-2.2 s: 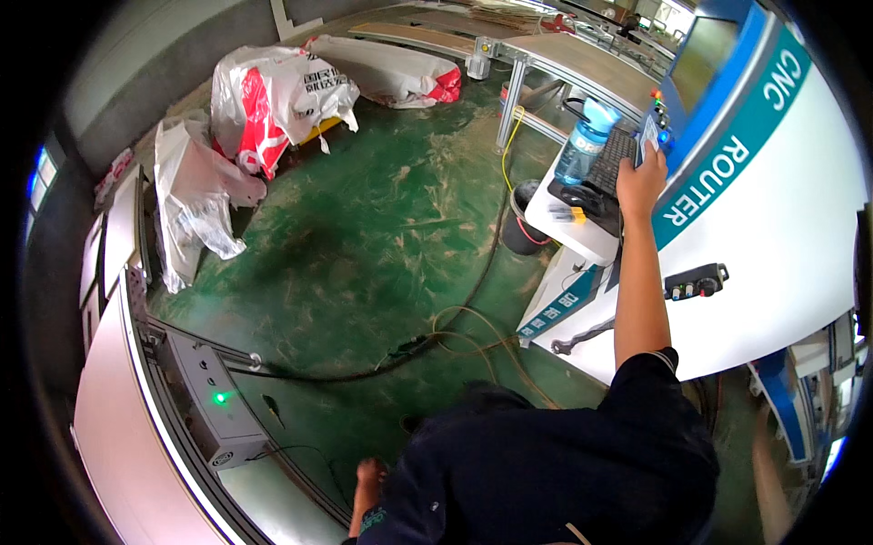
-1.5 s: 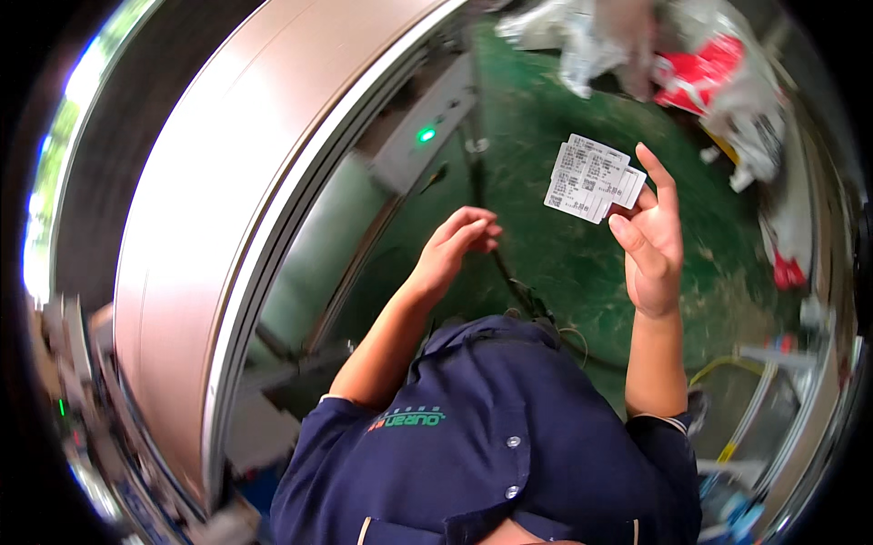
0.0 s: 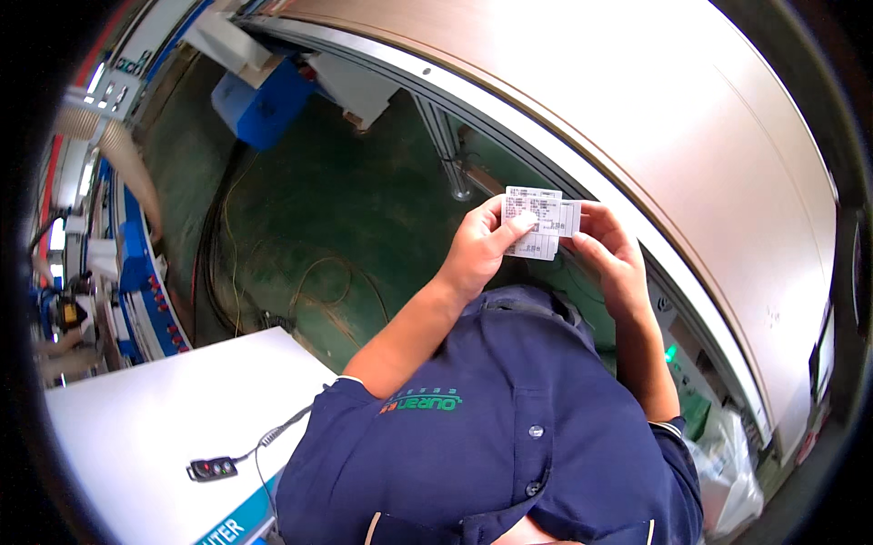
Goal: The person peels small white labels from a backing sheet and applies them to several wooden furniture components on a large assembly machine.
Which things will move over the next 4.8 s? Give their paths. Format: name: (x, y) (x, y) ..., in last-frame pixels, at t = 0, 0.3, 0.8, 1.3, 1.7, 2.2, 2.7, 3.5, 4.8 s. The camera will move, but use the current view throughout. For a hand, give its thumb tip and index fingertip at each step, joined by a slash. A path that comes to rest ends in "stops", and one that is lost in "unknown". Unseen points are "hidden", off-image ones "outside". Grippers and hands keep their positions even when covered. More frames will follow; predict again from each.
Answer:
stack of white printed labels: (536, 222) (508, 199) (388, 164) (290, 159) (269, 111) (275, 33) (280, 5) outside outside
left hand: (528, 218)/(539, 204) (499, 193)/(506, 182) (365, 153)/(385, 151) (274, 152)/(291, 153) (258, 107)/(272, 109) (262, 31)/(275, 30) (269, 3)/(282, 2) outside/(293, 1) outside
right hand: (577, 235)/(574, 206) (546, 189)/(546, 191) (407, 155)/(418, 154) (304, 147)/(310, 142) (284, 97)/(288, 93) (305, 22)/(308, 24) outside outside outside

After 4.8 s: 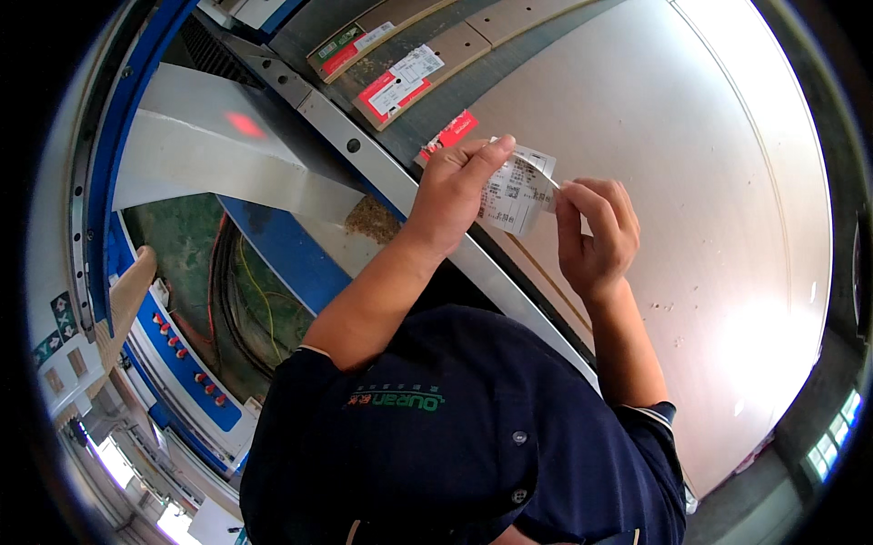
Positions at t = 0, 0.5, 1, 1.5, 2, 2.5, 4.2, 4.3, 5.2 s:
stack of white printed labels: (517, 188) (530, 185) (538, 176) (550, 173) (543, 181) (537, 177) (542, 203) (543, 203) (537, 223)
left hand: (502, 136)/(519, 168) (515, 139)/(531, 167) (530, 177)/(547, 162) (532, 190)/(544, 173) (528, 191)/(539, 173) (547, 209)/(546, 169) (551, 235)/(554, 200) (552, 234)/(556, 200) (541, 247)/(544, 216)
right hand: (561, 193)/(567, 191) (580, 188)/(594, 177) (546, 201)/(566, 168) (575, 186)/(591, 153) (590, 192)/(587, 169) (581, 195)/(589, 192) (581, 194)/(584, 195) (583, 194)/(584, 195) (693, 120)/(686, 118)

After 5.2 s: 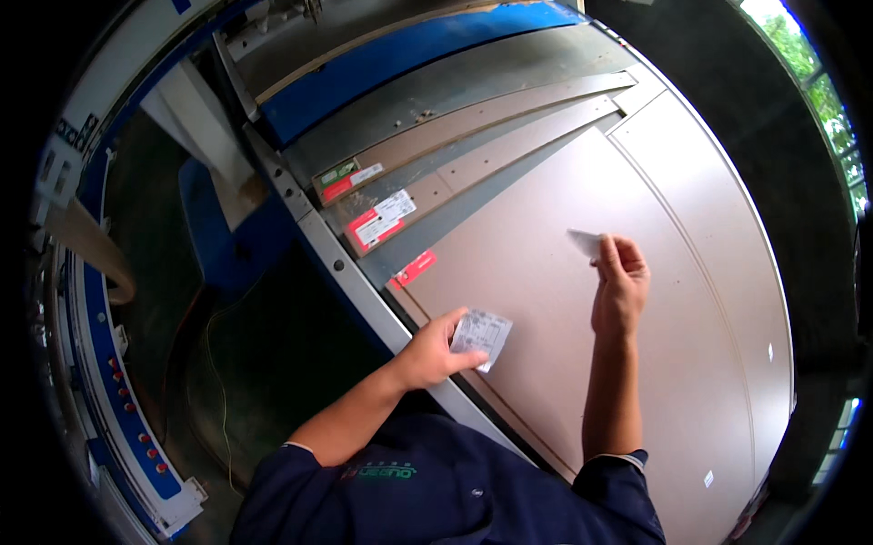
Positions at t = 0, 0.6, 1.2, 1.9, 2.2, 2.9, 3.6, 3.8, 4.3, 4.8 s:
stack of white printed labels: (482, 338) (420, 275) (415, 284) (408, 275) stops
single white printed label: (585, 244) (530, 167) (535, 144) (526, 129) (524, 140) (529, 141) (529, 142) (529, 142) (532, 140) (535, 138)
left hand: (485, 357)/(488, 333) (431, 288)/(423, 266) (425, 294)/(414, 281) (421, 289)/(410, 264) unknown
right hand: (607, 239)/(603, 239) (548, 167)/(546, 159) (542, 142)/(530, 123) (538, 127)/(533, 123) (534, 136)/(531, 133) (527, 139)/(531, 131) (521, 133)/(553, 124) (533, 128)/(554, 126) (526, 140)/(547, 126) (530, 126)/(553, 126)

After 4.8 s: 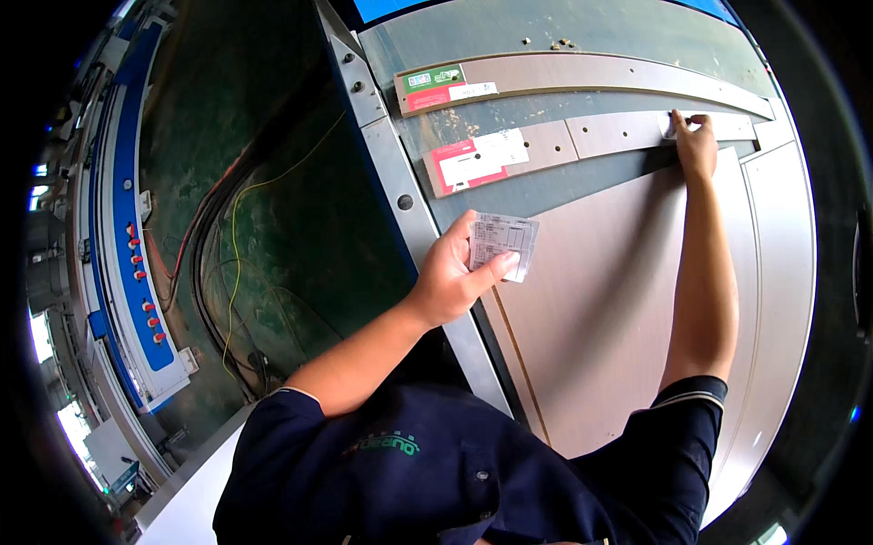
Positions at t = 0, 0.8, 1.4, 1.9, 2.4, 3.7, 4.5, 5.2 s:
stack of white printed labels: (502, 245) (498, 244) (498, 228) (593, 420) (585, 493) (579, 486) (574, 485) (584, 486)
single white printed label: (671, 127) (690, 139) (677, 136) stops
left hand: (509, 264)/(505, 232) (503, 250)/(509, 222) (498, 220)/(505, 202) (572, 437)/(601, 399) (557, 511)/(595, 470) (566, 505)/(595, 479) (568, 502)/(589, 478) (562, 487)/(573, 479)
right hand: (671, 111)/(692, 122) (685, 135)/(694, 126) (611, 306)/(611, 287) (646, 430)/(647, 409) (604, 499)/(625, 491) (580, 480)/(608, 488) (577, 486)/(606, 478) (560, 495)/(570, 503)

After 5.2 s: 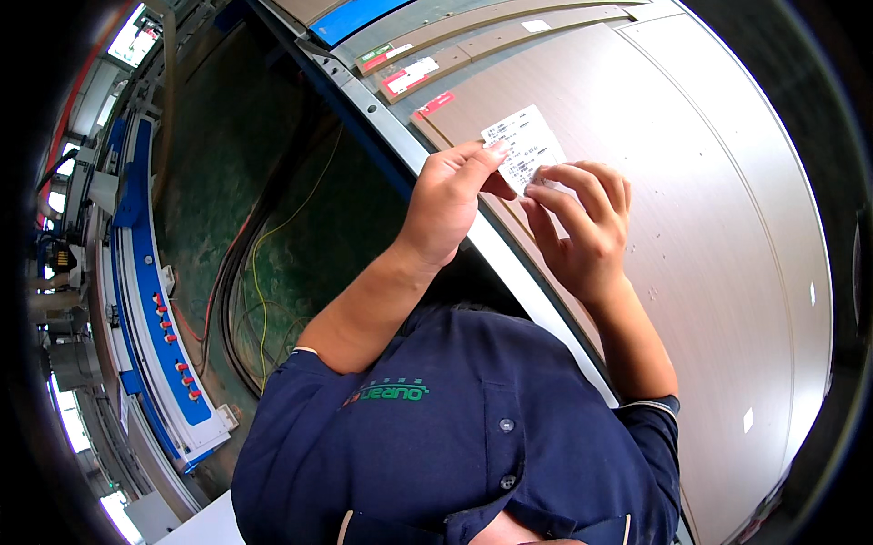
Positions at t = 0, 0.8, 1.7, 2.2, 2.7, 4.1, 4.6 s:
stack of white printed labels: (527, 150) (516, 144) (519, 137) (519, 141) (528, 157) (527, 170) (513, 157)
left hand: (495, 141)/(521, 162) (501, 149)/(519, 160) (500, 167)/(521, 150) (510, 178)/(522, 152) (524, 192)/(527, 148) (507, 180)/(516, 155) (499, 162)/(506, 159)
right hand: (531, 199)/(541, 194) (537, 182)/(544, 183) (534, 182)/(543, 180) (538, 183)/(545, 182) (533, 188)/(537, 188) (546, 182)/(541, 184) (526, 192)/(533, 191)

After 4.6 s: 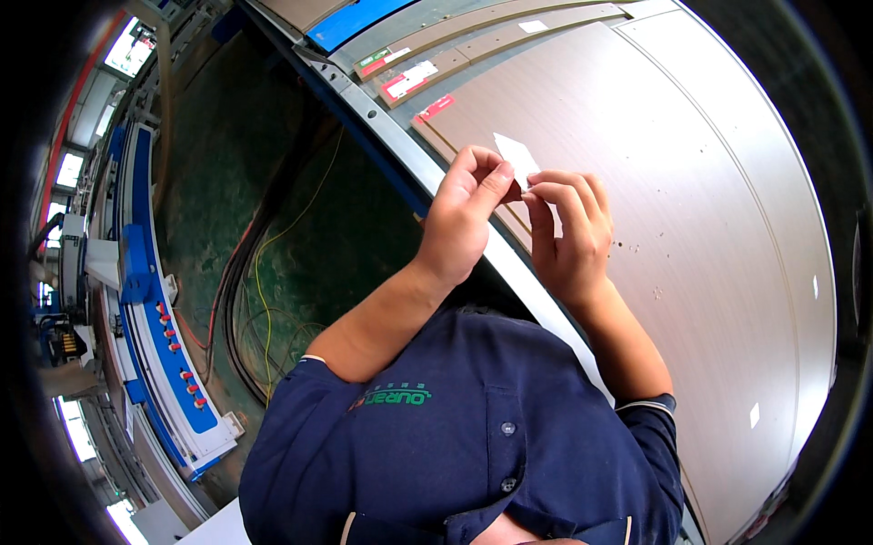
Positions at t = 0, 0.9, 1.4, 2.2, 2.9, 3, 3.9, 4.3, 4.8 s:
stack of white printed labels: (517, 159) (521, 164) (516, 156) (515, 161) (518, 151) (523, 149) (536, 172) (529, 166) (524, 157)
left hand: (503, 165)/(510, 162) (518, 168)/(519, 174) (532, 193)/(516, 168) (500, 195)/(495, 181) (490, 165)/(501, 165) (497, 158)/(508, 159) (525, 173)/(516, 181) (505, 171)/(509, 184) (512, 179)/(510, 177)
right hand: (531, 194)/(537, 193) (540, 181)/(540, 183) (541, 178)/(538, 183) (524, 202)/(534, 198) (531, 174)/(536, 178) (533, 178)/(541, 180) (533, 202)/(542, 203) (527, 204)/(538, 203) (527, 196)/(532, 195)

